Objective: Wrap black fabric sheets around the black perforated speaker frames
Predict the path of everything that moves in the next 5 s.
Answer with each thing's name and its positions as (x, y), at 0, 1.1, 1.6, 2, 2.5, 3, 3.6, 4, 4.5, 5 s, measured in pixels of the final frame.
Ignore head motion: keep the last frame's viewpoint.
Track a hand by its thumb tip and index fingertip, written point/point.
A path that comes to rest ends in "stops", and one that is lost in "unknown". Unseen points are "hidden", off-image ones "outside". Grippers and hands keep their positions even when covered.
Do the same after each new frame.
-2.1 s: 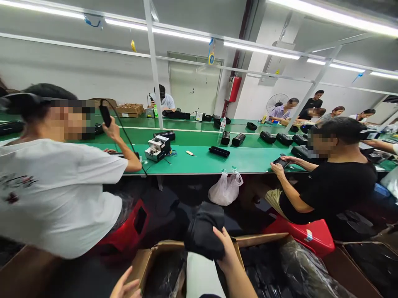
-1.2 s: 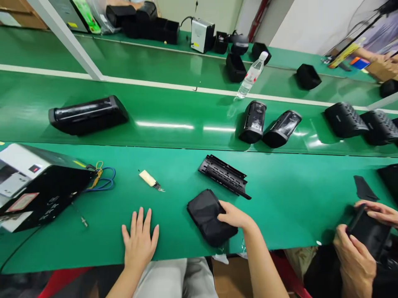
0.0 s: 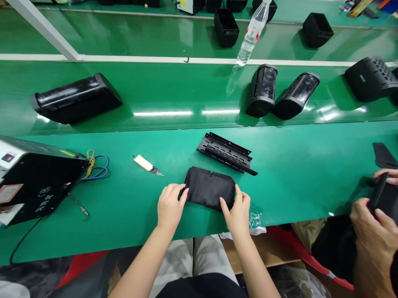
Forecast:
left hand: (187, 190)/(186, 186) (184, 184)/(180, 178) (184, 189)/(183, 191) (145, 164)/(142, 165) (194, 189)/(186, 182) (187, 187)/(186, 186) (187, 186)/(185, 184) (183, 187)/(183, 188) (193, 186)/(191, 177) (194, 183)/(186, 174)
right hand: (223, 197)/(236, 186) (224, 199)/(236, 187) (228, 199)/(238, 188) (231, 198)/(238, 188) (227, 197)/(238, 186) (231, 198)/(239, 188) (228, 197)/(236, 185) (230, 196)/(231, 190) (228, 195)/(231, 191) (230, 199)/(229, 198)

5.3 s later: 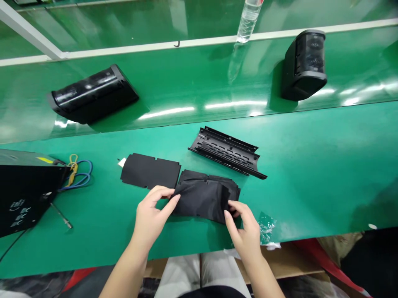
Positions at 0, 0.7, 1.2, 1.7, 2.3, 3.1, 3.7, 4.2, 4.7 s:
black fabric sheet: (200, 201) (147, 178) (140, 160) (140, 160) (140, 160) (140, 160) (140, 160) hidden hidden
black fabric sheet: hidden hidden (199, 195) (190, 195) (143, 182) stops
black fabric sheet: hidden hidden hidden hidden hidden (203, 197) (200, 198) (153, 173) (150, 172)
left hand: (177, 197)/(175, 195) (121, 177)/(116, 174) (182, 193)/(172, 185) (167, 188)/(164, 181) (195, 205)/(192, 184) (188, 194)/(187, 184) (184, 201)/(189, 195) (133, 175)/(123, 164) (190, 201)/(190, 201)
right hand: (228, 213)/(228, 204) (219, 204)/(227, 189) (221, 206)/(230, 190) (230, 205)/(231, 193) (227, 203)/(241, 188) (232, 209)/(239, 193) (233, 199)/(235, 186) (226, 197)/(239, 184) (229, 198)/(239, 186)

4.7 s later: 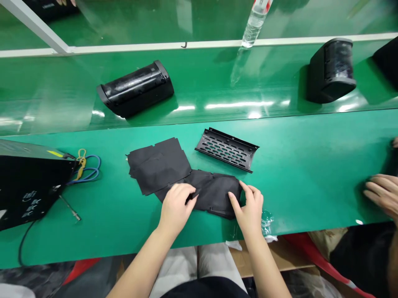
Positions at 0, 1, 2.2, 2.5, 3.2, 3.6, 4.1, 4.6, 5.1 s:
black fabric sheet: (210, 193) (167, 149) stops
black fabric sheet: hidden (207, 191) (179, 230) (188, 209) (134, 211) (157, 171) (152, 171) stops
left hand: (196, 195)/(196, 195) (195, 196)/(201, 196) (176, 230)/(177, 230) (179, 212)/(176, 214) (122, 203)/(116, 199) (144, 164)/(145, 153) (203, 191)/(211, 184) (197, 184)/(202, 182) (208, 196)/(212, 186)
right hand: (232, 194)/(240, 183) (233, 198)/(242, 185) (203, 230)/(194, 221) (205, 215)/(201, 206) (217, 196)/(217, 199) (222, 193)/(228, 182) (225, 199)/(223, 197) (236, 197)/(232, 188) (235, 208)/(229, 204)

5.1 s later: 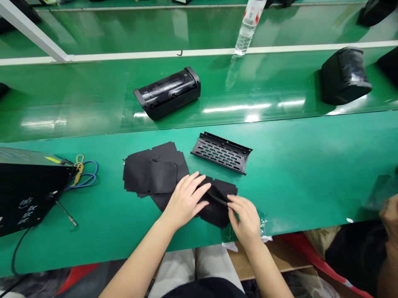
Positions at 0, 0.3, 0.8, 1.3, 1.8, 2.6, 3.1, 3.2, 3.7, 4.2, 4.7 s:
black fabric sheet: hidden (209, 197) (195, 212) (171, 196) (154, 176) hidden hidden hidden hidden hidden hidden
black fabric sheet: hidden hidden hidden hidden (209, 237) (154, 174) stops
left hand: (204, 199)/(208, 189) (202, 201)/(204, 203) (190, 219)/(207, 215) (164, 190)/(170, 182) (193, 227)/(196, 230) (194, 191)/(192, 181) (186, 198)/(189, 196) (184, 201)/(187, 201) (201, 235)/(207, 236) (205, 200)/(203, 184) (198, 190)/(200, 182)
right hand: (231, 210)/(225, 207) (232, 205)/(230, 201) (226, 200)/(226, 189) (231, 199)/(227, 190) (216, 233)/(205, 228) (229, 195)/(233, 194) (232, 210)/(232, 211) (230, 217)/(231, 219) (229, 207)/(223, 203) (227, 202)/(224, 194) (225, 221)/(219, 216)

